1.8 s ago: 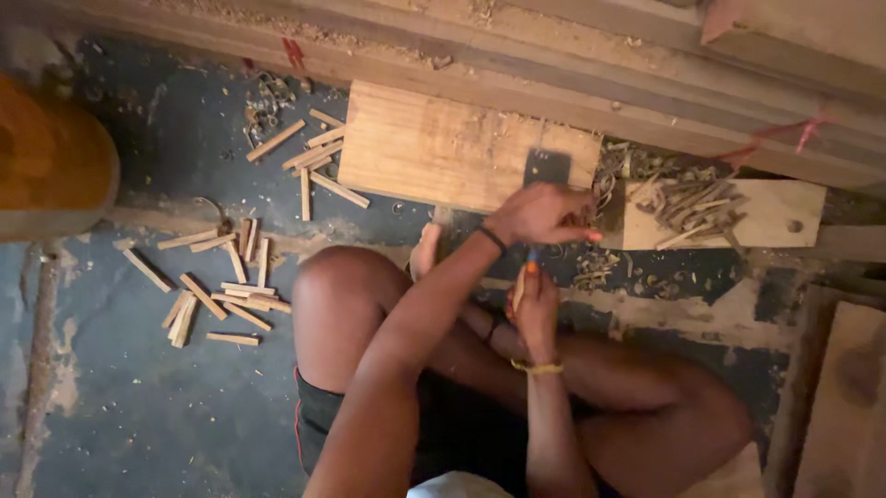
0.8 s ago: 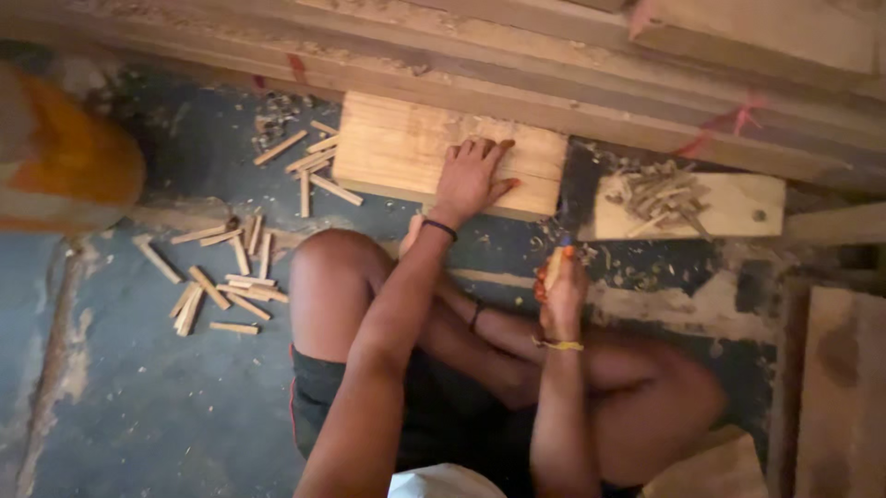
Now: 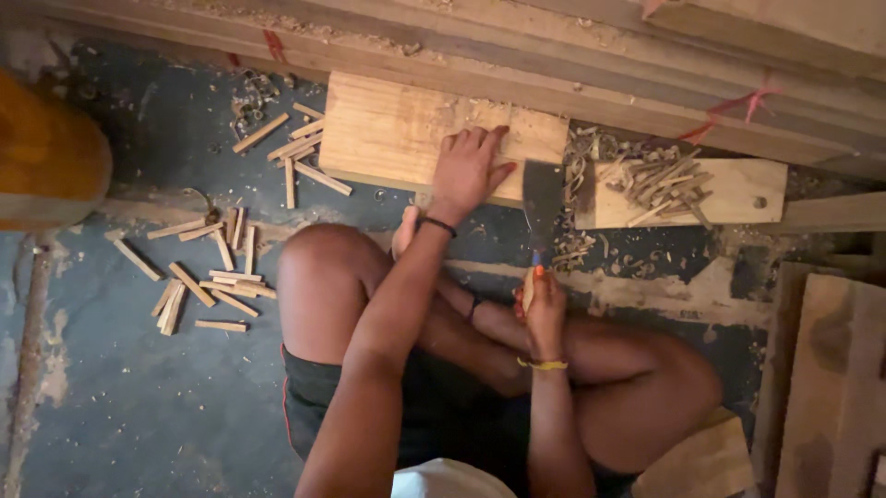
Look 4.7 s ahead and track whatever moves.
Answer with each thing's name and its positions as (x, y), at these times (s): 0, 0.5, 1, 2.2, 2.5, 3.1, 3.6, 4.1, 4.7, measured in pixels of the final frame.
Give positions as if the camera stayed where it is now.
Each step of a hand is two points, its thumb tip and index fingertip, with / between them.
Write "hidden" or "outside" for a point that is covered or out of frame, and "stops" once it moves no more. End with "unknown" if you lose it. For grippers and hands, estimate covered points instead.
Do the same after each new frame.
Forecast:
metal scraper with wooden handle: (540, 238) (538, 237) (543, 242) (524, 229) (522, 220) (519, 184) (568, 200) (518, 236) (520, 232)
left hand: (513, 170)/(508, 133) (511, 166)/(512, 145) (543, 170)/(528, 115) (565, 208)/(561, 203) (564, 207)/(555, 201) (565, 169)/(560, 167) (561, 217)/(559, 207) (561, 244)/(541, 236) (563, 235)/(553, 230)
right hand: (541, 268)/(527, 284) (540, 266)/(526, 281) (547, 270)/(531, 285) (531, 261)/(518, 280) (524, 254)/(511, 271) (516, 219)/(505, 237) (568, 226)/(545, 243) (525, 260)/(512, 282) (527, 258)/(515, 275)

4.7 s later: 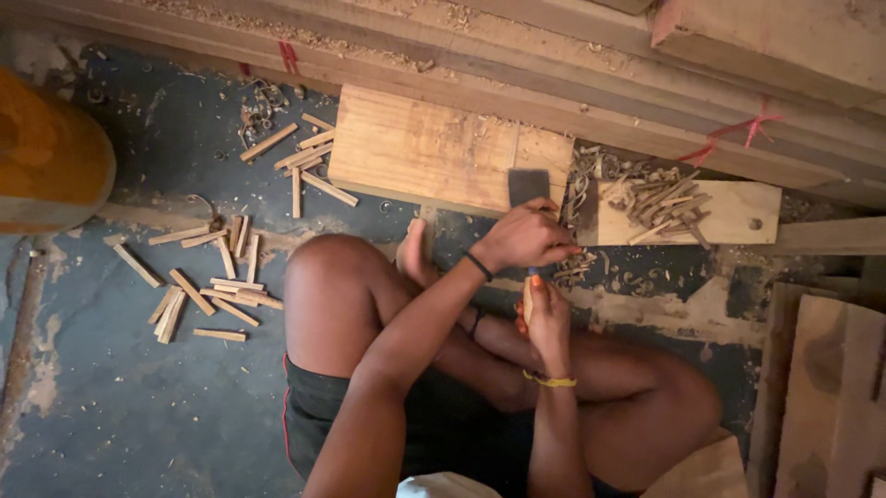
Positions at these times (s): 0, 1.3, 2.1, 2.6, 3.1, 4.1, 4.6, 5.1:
metal scraper with wooden handle: (532, 250) (529, 205) (539, 222) (558, 246) (547, 245) (536, 241) (526, 243) (519, 246)
left hand: (576, 256)/(565, 250) (566, 210)/(563, 208) (563, 209)/(570, 183) (515, 192)/(511, 165) (520, 191)/(524, 162) (545, 200)/(541, 151) (573, 256)/(572, 226) (564, 242)/(551, 235)
right hand: (537, 277)/(524, 293) (527, 234)/(516, 255) (536, 251)/(519, 261) (552, 272)/(535, 282) (546, 270)/(528, 283) (534, 269)/(520, 282) (530, 272)/(518, 291) (521, 275)/(508, 292)

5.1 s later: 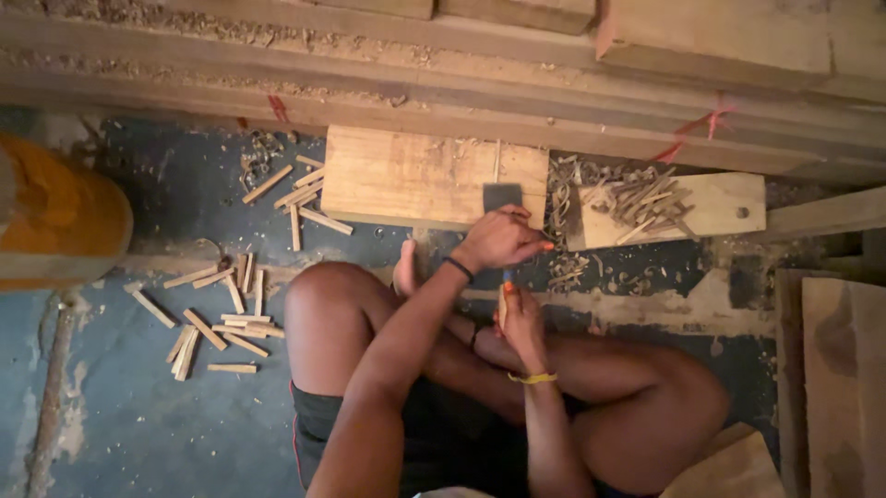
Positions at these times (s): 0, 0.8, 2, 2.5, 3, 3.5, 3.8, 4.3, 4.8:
metal scraper with wooden handle: (505, 257) (508, 243) (507, 234) (509, 223) (533, 254) (523, 258) (525, 256) (528, 243) (529, 241)
thin pale wooden stick: (497, 160) (497, 160) hidden hidden hidden (498, 196) (548, 214) (738, 213) hidden
left hand: (546, 249)/(534, 244) (548, 241)/(537, 236) (550, 234)/(534, 231) (550, 216)/(543, 210) (504, 200)/(479, 175) (482, 204)/(477, 199) (519, 221)/(520, 217) (691, 218)/(682, 207) (607, 234)/(601, 226)
right hand: (512, 286)/(501, 304) (505, 272)/(497, 291) (507, 258)/(496, 278) (510, 247)/(502, 270) (531, 281)/(516, 302) (521, 281)/(511, 303) (521, 282)/(513, 301) (523, 273)/(516, 280) (524, 273)/(515, 281)

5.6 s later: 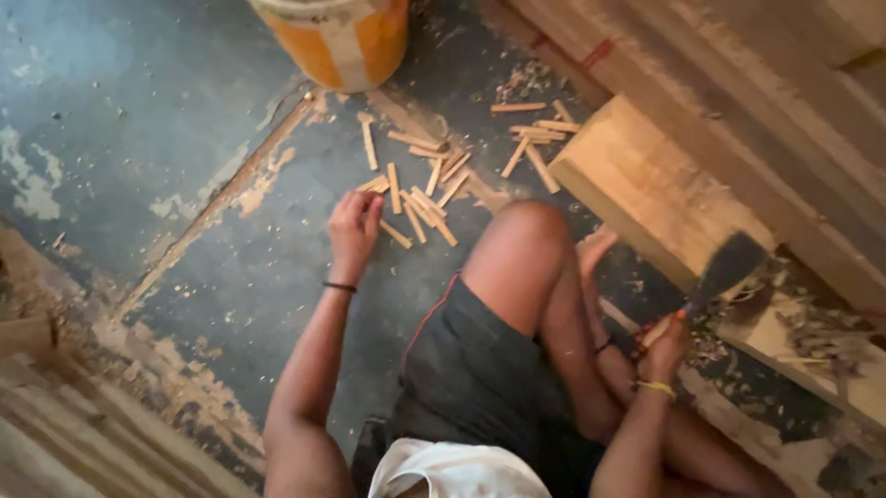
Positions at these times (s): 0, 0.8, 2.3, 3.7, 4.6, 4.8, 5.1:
metal scraper with wooden handle: (702, 295) (708, 283) (712, 287) (743, 308) (725, 296) (733, 292) (730, 287)
short wooden stick: (433, 176) (433, 176) (539, 147) (793, 215) (821, 208) stops
left hand: (378, 198)/(374, 197) (403, 148)/(394, 127) (544, 160)/(536, 158) (799, 214)/(800, 193) (796, 322)/(770, 304) (801, 319)/(779, 303) (796, 312)/(771, 295)
right hand: (686, 309)/(663, 317) (693, 298)/(672, 305) (693, 305)/(671, 312) (720, 328)/(699, 333) (706, 326)/(674, 332) (708, 322)/(677, 328) (709, 314)/(675, 320)

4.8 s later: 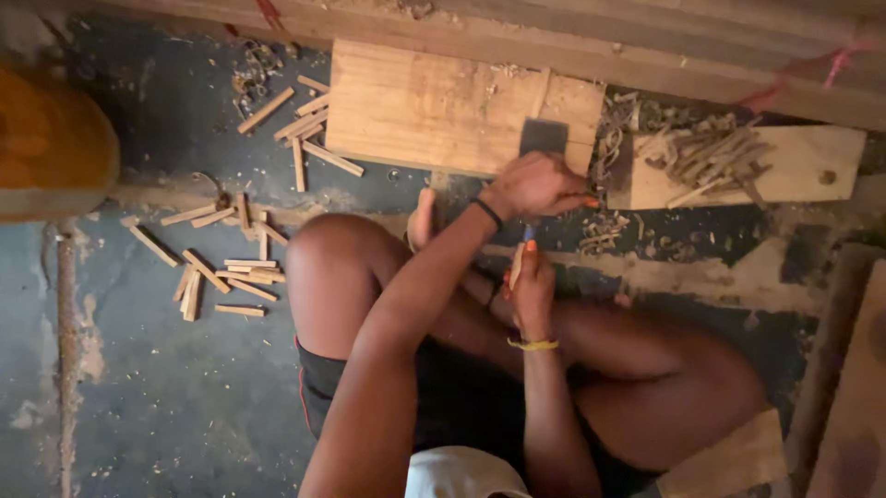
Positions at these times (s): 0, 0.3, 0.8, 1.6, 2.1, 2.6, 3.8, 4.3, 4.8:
metal scraper with wooden handle: (534, 208) (533, 201) (542, 172) (566, 231) (555, 232) (553, 230) (555, 240) (556, 233) (545, 221)
short wooden stick: (541, 94) (541, 94) (531, 103) (516, 116) (523, 112) (520, 113) (525, 105) stops
left hand: (590, 209)/(572, 198) (590, 198)/(567, 190) (596, 167)/(581, 163) (517, 159)/(516, 113) (514, 154)/(513, 123) (514, 143)/(502, 122) (521, 139)/(506, 95) (576, 197)/(579, 139) (600, 234)/(565, 221)
right hand: (534, 244)/(516, 263) (531, 236)/(510, 256) (540, 207)/(521, 234) (554, 259)/(543, 273) (539, 263)/(534, 274) (535, 261)/(533, 273) (546, 270)/(536, 277) (560, 273)/(542, 278) (560, 261)/(533, 268)

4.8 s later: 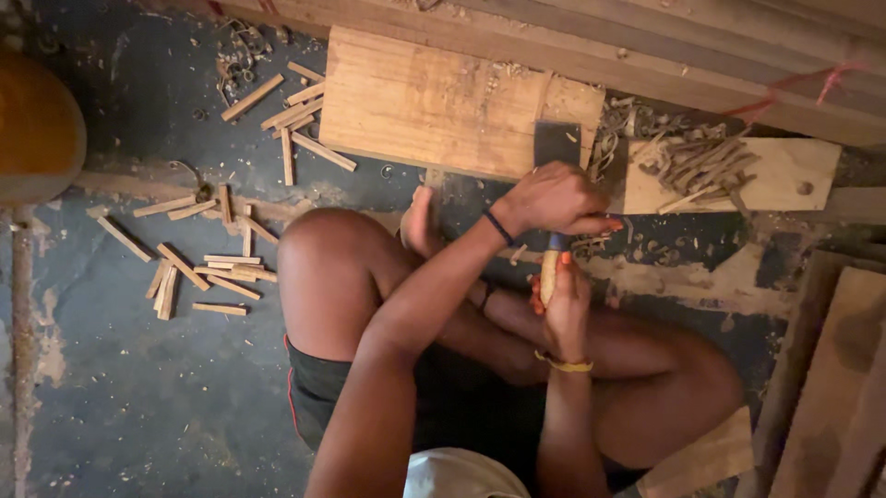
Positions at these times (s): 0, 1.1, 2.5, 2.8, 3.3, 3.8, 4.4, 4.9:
left hand: (614, 230)/(577, 215) (597, 212)/(566, 203) (608, 206)/(603, 198) (606, 208)/(597, 200) (604, 203)/(591, 195) (607, 208)/(585, 201) (604, 199)/(581, 194) (597, 192)/(587, 188)
right hand: (569, 256)/(541, 263) (548, 249)/(526, 267) (562, 235)/(540, 255) (562, 241)/(542, 257) (561, 245)/(542, 264) (561, 249)/(543, 264) (562, 244)/(542, 264) (543, 241)/(528, 260)

